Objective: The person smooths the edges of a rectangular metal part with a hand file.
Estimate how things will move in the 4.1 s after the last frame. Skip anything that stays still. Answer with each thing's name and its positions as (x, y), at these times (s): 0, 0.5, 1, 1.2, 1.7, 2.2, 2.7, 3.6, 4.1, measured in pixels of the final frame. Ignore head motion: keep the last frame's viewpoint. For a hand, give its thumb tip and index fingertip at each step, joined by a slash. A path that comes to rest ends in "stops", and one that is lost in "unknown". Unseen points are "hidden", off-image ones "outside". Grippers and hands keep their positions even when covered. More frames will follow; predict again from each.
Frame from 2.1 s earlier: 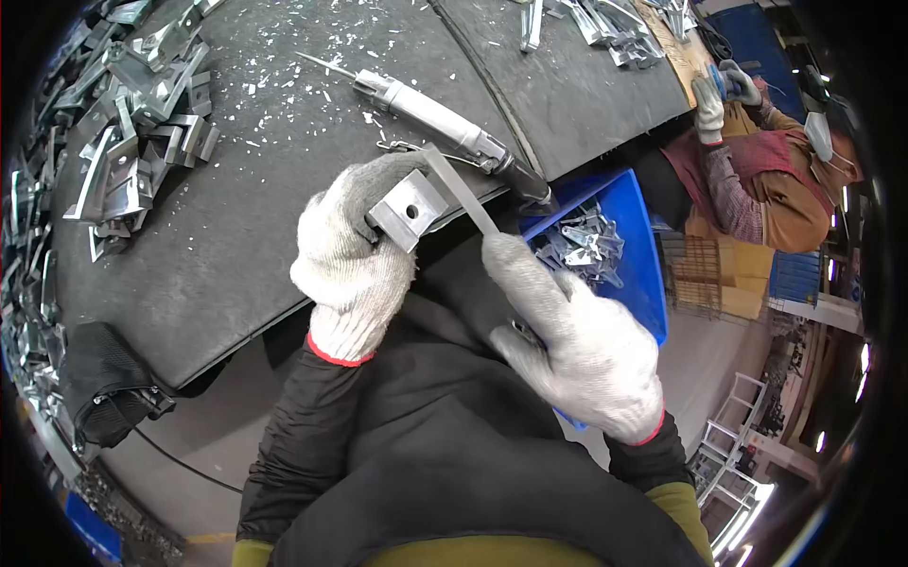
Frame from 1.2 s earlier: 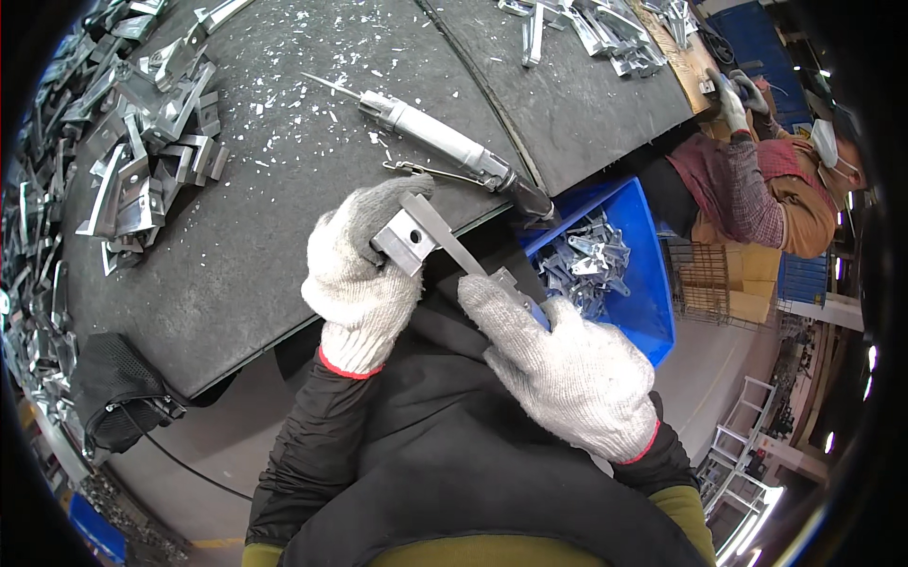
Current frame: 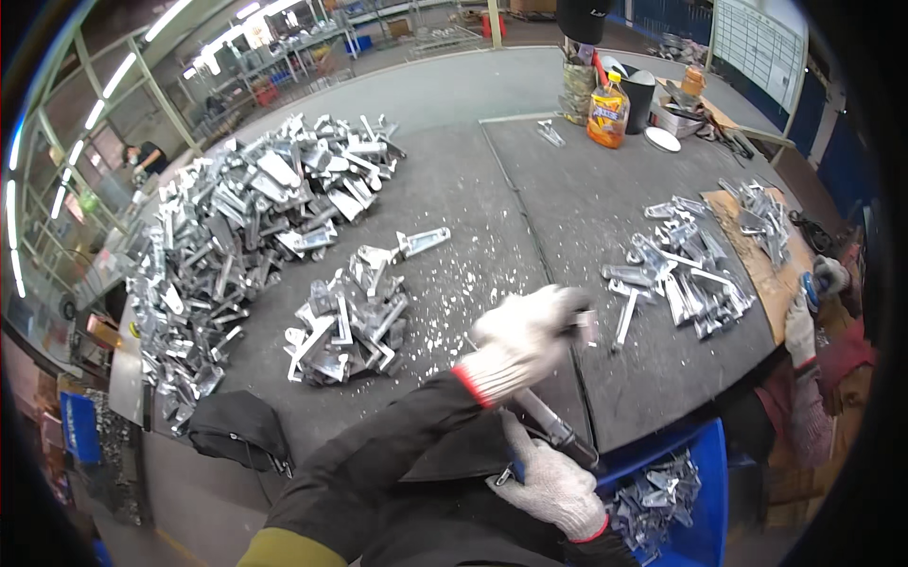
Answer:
flat hand file with blue handle: (508, 420) (487, 410) (473, 407) (485, 403) (507, 407) (518, 443) (487, 498) (508, 489) (491, 509)
metal bracket with holed rectangular end: (421, 241) (425, 238) (432, 334) (441, 373) (458, 445) (438, 452) (444, 454) (443, 470) (458, 465)
left hand: (568, 324)/(583, 316) (401, 243)/(402, 235) (431, 363)/(419, 367) (463, 454)/(439, 448) (463, 476)/(459, 420) (476, 457)/(459, 422) (480, 457)/(461, 427) (460, 464)/(467, 436) (470, 466)/(475, 434)
right hand: (488, 485)/(508, 413) (501, 473)/(498, 409) (491, 483)/(480, 418) (491, 481)/(492, 415) (495, 469)/(511, 397) (493, 526)/(524, 450) (481, 564)/(494, 513) (483, 560)/(508, 497) outside/(492, 518)

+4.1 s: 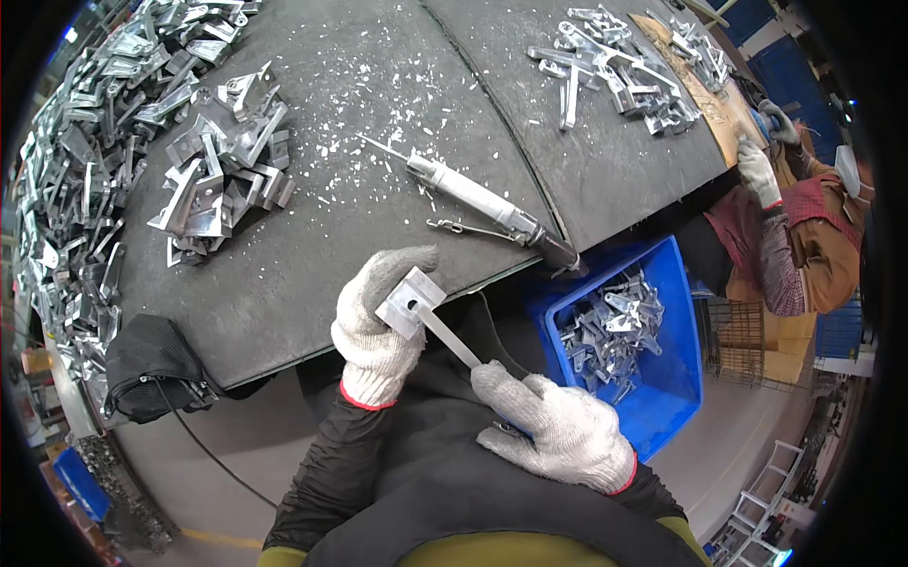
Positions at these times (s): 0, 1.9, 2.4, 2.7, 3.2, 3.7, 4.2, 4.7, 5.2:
flat hand file with blue handle: (470, 359) (461, 362) (453, 385) (469, 359) (500, 325) (501, 316) (470, 328) (465, 336) (468, 335)
metal bracket with holed rectangular end: (411, 302) (407, 306) (414, 302) (410, 299) (428, 279) (428, 282) (427, 296) stops
left hand: (428, 300)/(421, 254) (432, 304)/(414, 256) (420, 308)/(412, 252) (432, 297)/(417, 251) (432, 272)/(430, 239) (427, 272)/(432, 239) (435, 294)/(435, 247) stops
right hand: (486, 446)/(476, 371) (491, 445)/(466, 377) (491, 468)/(469, 400) (500, 445)/(486, 380) (513, 400)/(498, 350) (521, 391)/(498, 342) (495, 421)/(477, 350) (492, 434)/(480, 355) (493, 432)/(477, 356)

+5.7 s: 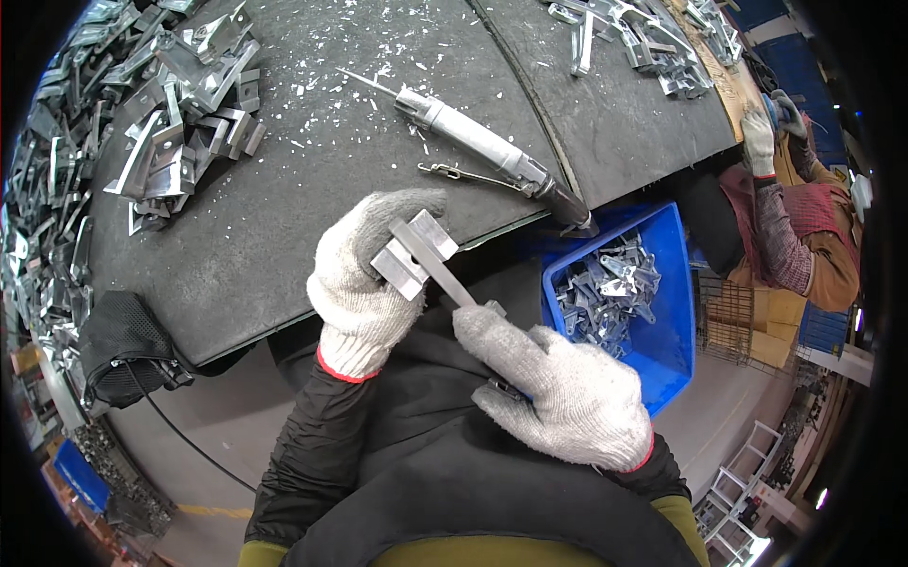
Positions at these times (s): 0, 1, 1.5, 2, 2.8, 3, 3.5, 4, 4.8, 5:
flat hand file with blue handle: (463, 298) (457, 303) (437, 325) (452, 326) (500, 274) (500, 276) (504, 271) (500, 275) (416, 207) (403, 206)
metal bracket with holed rectangular end: (414, 255) (408, 261) (403, 267) (414, 259) (432, 239) (434, 237) (434, 234) (431, 237) (392, 36) (464, 16)
left hand: (425, 255)/(422, 194) (421, 257)/(411, 209) (434, 269)/(416, 208) (430, 261)/(426, 199) (442, 227)/(442, 178) (442, 226)/(444, 180) (421, 246)/(447, 178) (423, 241)/(443, 181) (408, 50)/(419, 14) (466, 35)/(465, 16)
right hand: (487, 404)/(468, 325) (486, 402)/(459, 329) (486, 450)/(452, 337) (495, 434)/(461, 339) (524, 360)/(490, 306) (525, 357)/(486, 304) (534, 355)/(493, 302) (524, 360)/(489, 307) (440, 324)/(423, 224) (433, 329)/(413, 220)

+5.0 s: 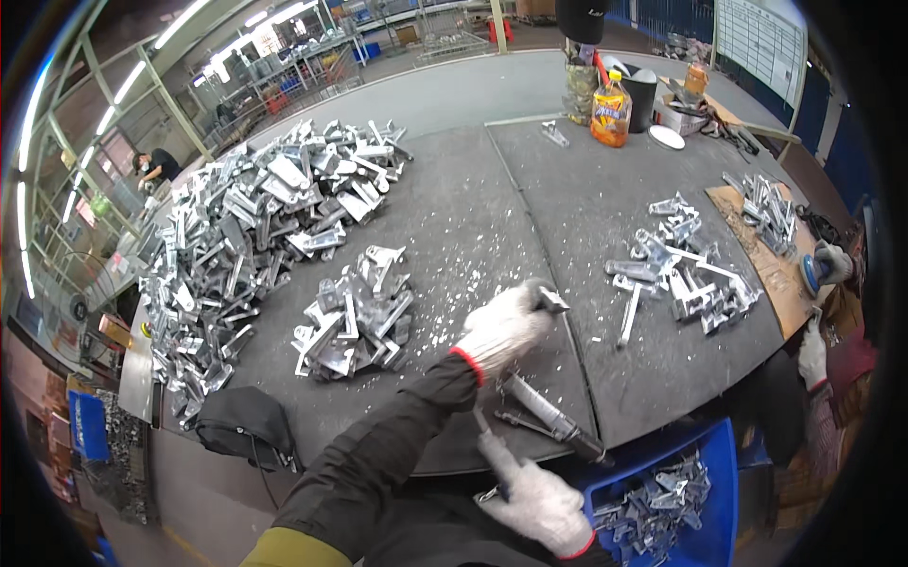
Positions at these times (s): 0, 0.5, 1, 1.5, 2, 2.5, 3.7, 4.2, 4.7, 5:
flat hand file with blue handle: (484, 428) (467, 431) (481, 432) (495, 426) (491, 427) (502, 495) (495, 508) (488, 514) (476, 519) (516, 500)
metal bracket with holed rectangular end: hidden hidden (408, 318) (444, 418) (440, 444) (453, 464) (455, 463) (457, 462) (456, 463) (462, 459)
left hand: (549, 317)/(553, 296) (397, 275)/(384, 251) (421, 344)/(401, 309) (465, 446)/(433, 396) (462, 441)/(472, 414) (471, 455)/(481, 435) (465, 457)/(477, 430) (469, 449)/(474, 424) (457, 447)/(464, 419) (480, 452)/(485, 425)
right hand: (477, 502)/(488, 437) (480, 497)/(476, 434) (481, 497)/(484, 438) (485, 494)/(496, 434) (486, 496)/(493, 435) (492, 563)/(510, 497) outside/(504, 521) outside/(500, 520) outside/(485, 522) (500, 554)/(501, 514)

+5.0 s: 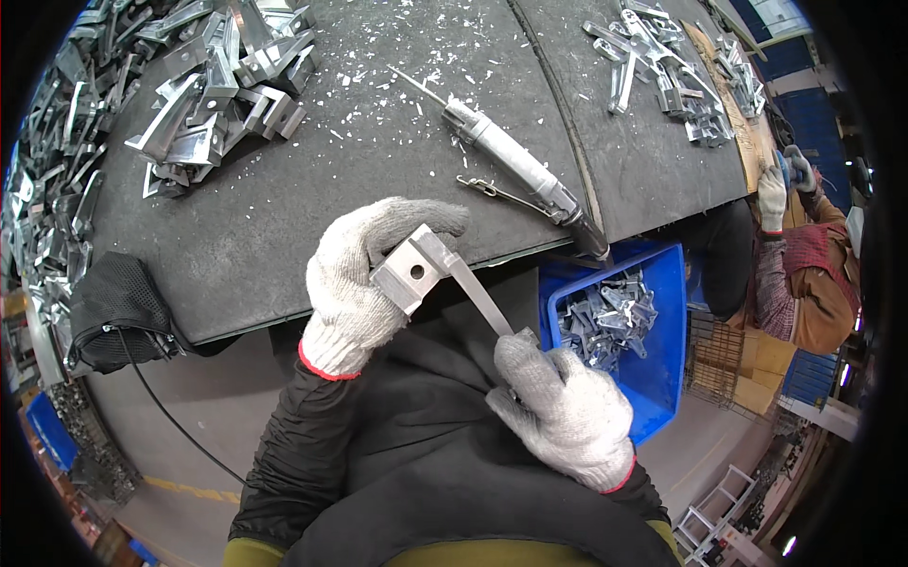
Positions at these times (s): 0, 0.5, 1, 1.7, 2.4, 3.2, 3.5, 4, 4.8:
flat hand file with blue handle: (501, 326) (505, 318) (523, 303) (462, 331) (455, 341) (509, 299) (509, 296) (523, 265) (454, 267)
metal bracket with holed rectangular end: (414, 269) (429, 260) (425, 266) (423, 284) (416, 289) (440, 265) (451, 264) (433, 261) (570, 203)
left hand: (445, 253)/(439, 208) (448, 246)/(451, 210) (442, 251)/(450, 212) (433, 265)/(427, 212) (441, 283)/(446, 231) (449, 252)/(445, 208) (462, 246)/(466, 218) (455, 250)/(461, 218) (606, 190)/(595, 145)
right hand: (495, 411)/(487, 352) (513, 383)/(503, 342) (496, 404)/(516, 321) (479, 424)/(474, 351) (477, 449)/(474, 357) (504, 398)/(502, 328) (524, 380)/(504, 328) (499, 379)/(519, 282) (479, 352)/(469, 264)

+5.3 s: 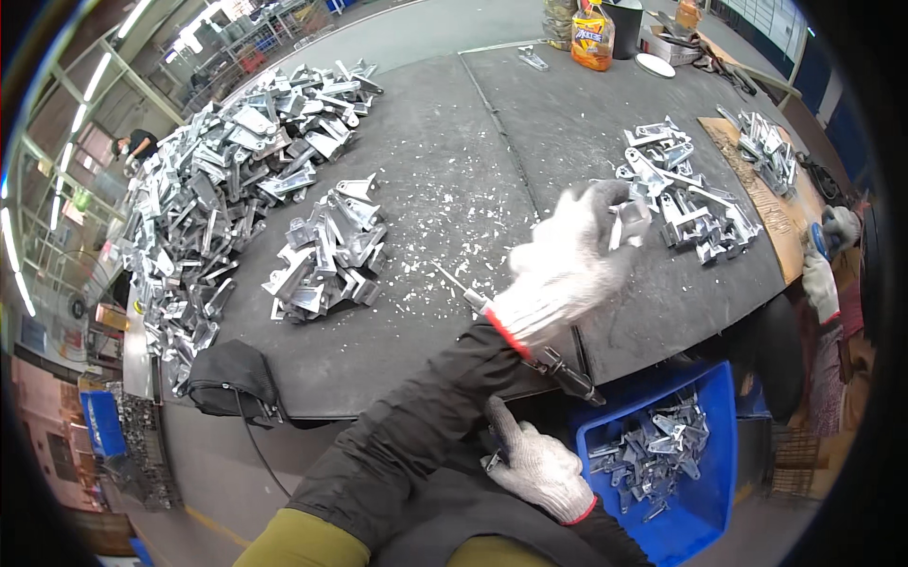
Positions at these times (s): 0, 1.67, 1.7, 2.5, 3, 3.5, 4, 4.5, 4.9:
flat hand file with blue handle: (491, 407) (497, 389) stops
metal bracket with holed rectangular end: hidden (410, 403) (407, 403) (422, 409) (409, 422) (440, 401) (420, 369) (422, 372) (423, 359)
left hand: (624, 248)/(601, 200) (434, 396)/(409, 365) (435, 396)/(409, 364) (446, 401)/(450, 360) (439, 417)/(444, 381) (464, 401)/(465, 375) (455, 408)/(429, 337) (458, 393)/(431, 356) (448, 378)/(424, 332)

